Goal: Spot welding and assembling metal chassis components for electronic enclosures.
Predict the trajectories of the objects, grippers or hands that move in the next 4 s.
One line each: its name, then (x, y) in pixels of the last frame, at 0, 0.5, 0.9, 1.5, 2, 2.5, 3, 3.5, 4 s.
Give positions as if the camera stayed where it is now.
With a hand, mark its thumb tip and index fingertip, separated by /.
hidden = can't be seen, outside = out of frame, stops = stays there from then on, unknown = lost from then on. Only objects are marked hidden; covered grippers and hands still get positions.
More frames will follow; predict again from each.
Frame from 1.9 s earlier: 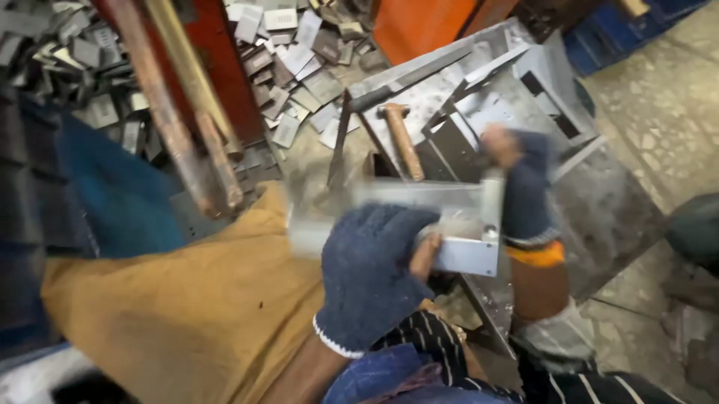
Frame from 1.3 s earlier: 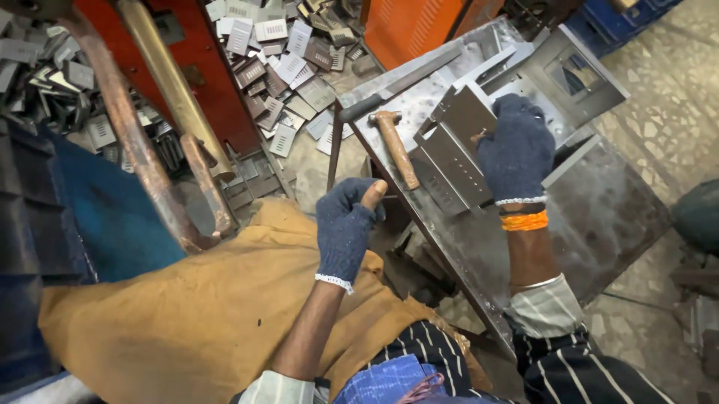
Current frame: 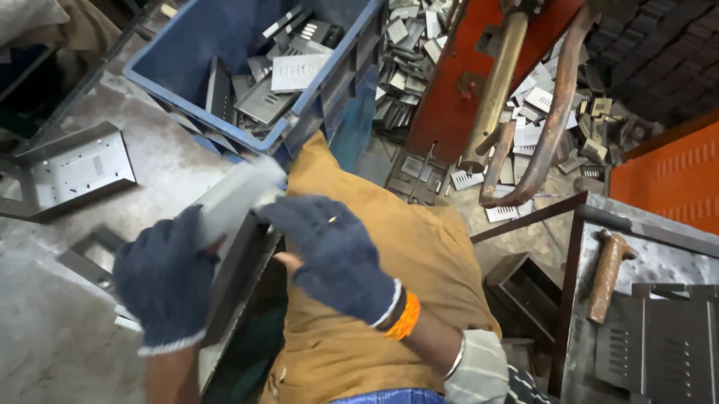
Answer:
bent perforated metal chassis: (202, 224) (379, 109) (396, 118) (398, 112) (394, 123) (394, 123) (405, 117) (674, 181) (581, 182)
small vented metal end plate: (299, 72) (299, 72) (320, 62) (318, 69) (301, 80) (286, 83) (274, 60) (374, 167) (395, 180)
left hand: (209, 237)/(182, 209) (284, 93)/(278, 89) (312, 77)/(312, 47) (309, 99)/(310, 67) (308, 94)/(281, 68) (283, 81)/(270, 82) (285, 70)/(301, 63) (340, 161)/(386, 165) (383, 170)/(408, 174)
right hand: (276, 252)/(264, 209) (380, 177)/(412, 163) (388, 169)/(415, 180) (391, 167)/(417, 175) (391, 172)/(418, 172) (388, 176)/(425, 163) (391, 174)/(427, 168) (689, 226)/outside (585, 215)/(586, 189)

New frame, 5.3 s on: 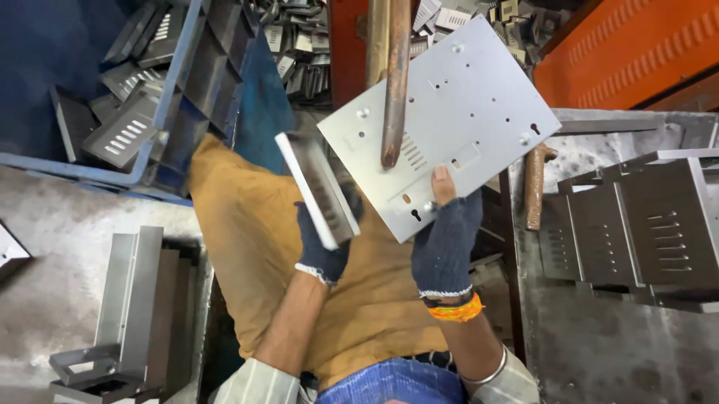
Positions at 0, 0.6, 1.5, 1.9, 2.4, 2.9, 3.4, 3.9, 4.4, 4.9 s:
bent perforated metal chassis: (440, 126) (441, 134) (438, 104) (442, 85) (440, 76) (449, 82) (449, 110) (434, 120) (455, 94) (462, 97)
small vented metal end plate: (318, 189) (352, 189) (349, 154) (348, 124) (352, 112) (353, 115) (379, 161) (406, 209) (424, 190) (435, 195)
left hand: (310, 188)/(341, 185) (330, 180)/(363, 188) (388, 194)/(333, 135) (382, 163)/(334, 108) (388, 150)/(336, 95) (378, 160)/(343, 99) (271, 129)/(292, 107) (339, 177)/(351, 143) (364, 157)/(381, 135) (367, 170)/(382, 149)
right hand: (443, 173)/(445, 151) (430, 200)/(441, 172) (429, 171)/(436, 149) (427, 146)/(434, 118) (430, 137)/(424, 121) (428, 146)/(444, 118) (444, 176)/(461, 131) (486, 159)/(464, 145) (486, 134)/(481, 112) (489, 139)/(486, 107)

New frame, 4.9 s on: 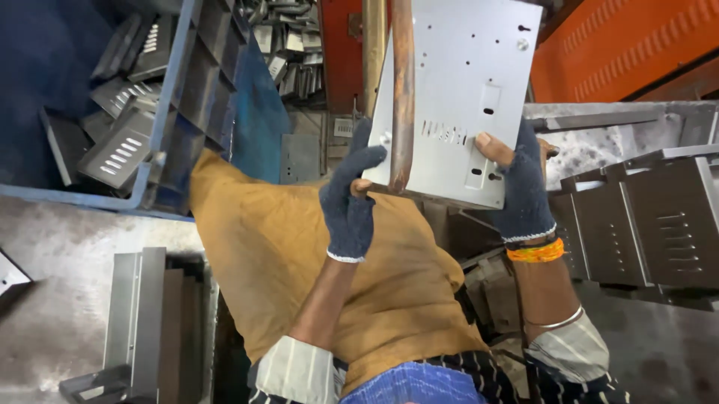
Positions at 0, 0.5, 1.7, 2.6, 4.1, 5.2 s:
bent perforated metal chassis: (455, 99) (427, 75) (365, 75) (401, 168) (482, 129) (384, 224)
small vented metal end plate: (433, 199) hidden hidden (353, 183) (372, 152) (413, 231)
left hand: (363, 178)/(377, 155) (397, 179)/(371, 132) (305, 183)/(307, 166) (373, 173)/(326, 155) (384, 169)/(365, 101) (330, 204)/(326, 236)
right hand: (484, 140)/(480, 107) (478, 96)/(462, 80) (417, 114)/(411, 77) (454, 169)/(479, 144) (420, 127)/(440, 149) (482, 195)/(449, 177)

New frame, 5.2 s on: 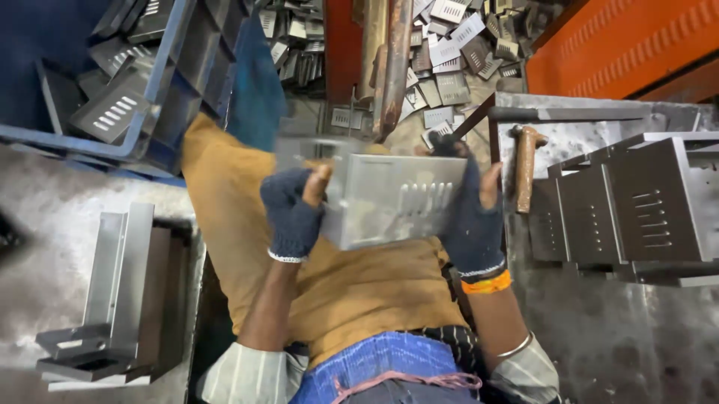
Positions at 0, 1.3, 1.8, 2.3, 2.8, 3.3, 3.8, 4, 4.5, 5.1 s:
bent perforated metal chassis: (376, 191) (313, 83) (322, 68) (332, 59) (319, 152) (452, 204) outside outside outside outside
small vented metal end plate: (404, 200) (410, 113) (418, 103) (414, 108) (418, 166) (575, 192) outside outside outside outside
left hand: (324, 166)/(318, 199) (365, 104)/(342, 107) (367, 92)/(355, 86) (371, 89)/(357, 85) (366, 162)/(352, 160) (517, 222)/(479, 231) (609, 244)/(650, 206) (587, 243)/(614, 210) (551, 248)/(559, 222) (526, 242)/(530, 217)
right hand: (474, 168)/(444, 151) (386, 153)/(414, 97) (425, 114)/(420, 79) (437, 106)/(421, 86) (406, 189)/(426, 126) (549, 145)/(513, 171) outside outside (577, 242)/(580, 239) (536, 240)/(541, 247)

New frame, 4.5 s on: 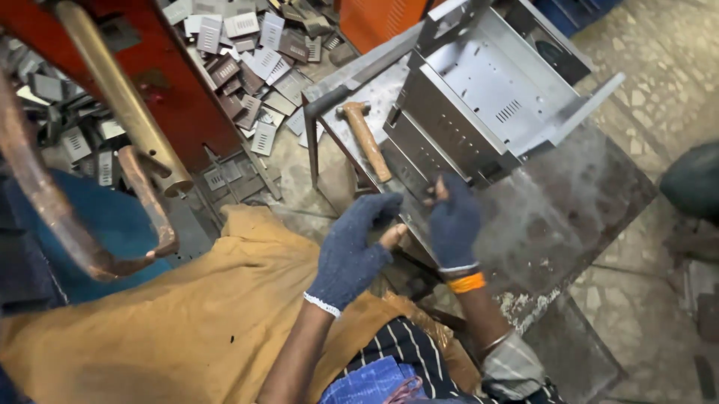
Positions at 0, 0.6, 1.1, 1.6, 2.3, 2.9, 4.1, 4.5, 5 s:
bent perforated metal chassis: hidden hidden hidden hidden outside hidden outside outside (220, 95)
small vented metal end plate: outside outside outside outside outside outside outside (79, 351) (154, 286)
left hand: (403, 231)/(396, 201) (390, 230)/(381, 202) (389, 227)/(385, 204) (350, 218)/(348, 198) outside outside outside (76, 364)/(106, 326) (155, 297)/(175, 274)
right hand: (441, 185)/(442, 179) (422, 192)/(432, 193) (436, 180)/(455, 184) (403, 195)/(425, 190) (144, 377)/(141, 370) outside (95, 310)/(125, 287) outside/(27, 301) (233, 142)/(240, 102)

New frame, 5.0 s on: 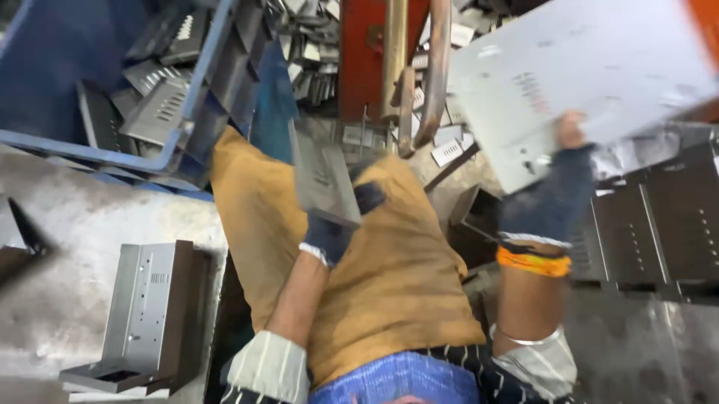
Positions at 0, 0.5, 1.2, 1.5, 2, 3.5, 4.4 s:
bent perforated metal chassis: (579, 84) (461, 134) (467, 139) (465, 136) (466, 122) (463, 85) (478, 90)
small vented metal end plate: (326, 174) (354, 194) (385, 194) (376, 184) (379, 178) (375, 124) (381, 132)
left hand: (319, 182)/(339, 177) (340, 184)/(369, 193) (358, 163)/(388, 168) (359, 163)/(396, 155) (421, 212)/(360, 150) (424, 186)/(370, 106) (381, 171)/(385, 124)
right hand: (573, 123)/(576, 98) (455, 195)/(462, 169) (455, 198)/(462, 165) (454, 202)/(467, 170) (467, 185)/(464, 158) (463, 132)/(455, 122) (466, 144)/(469, 117)

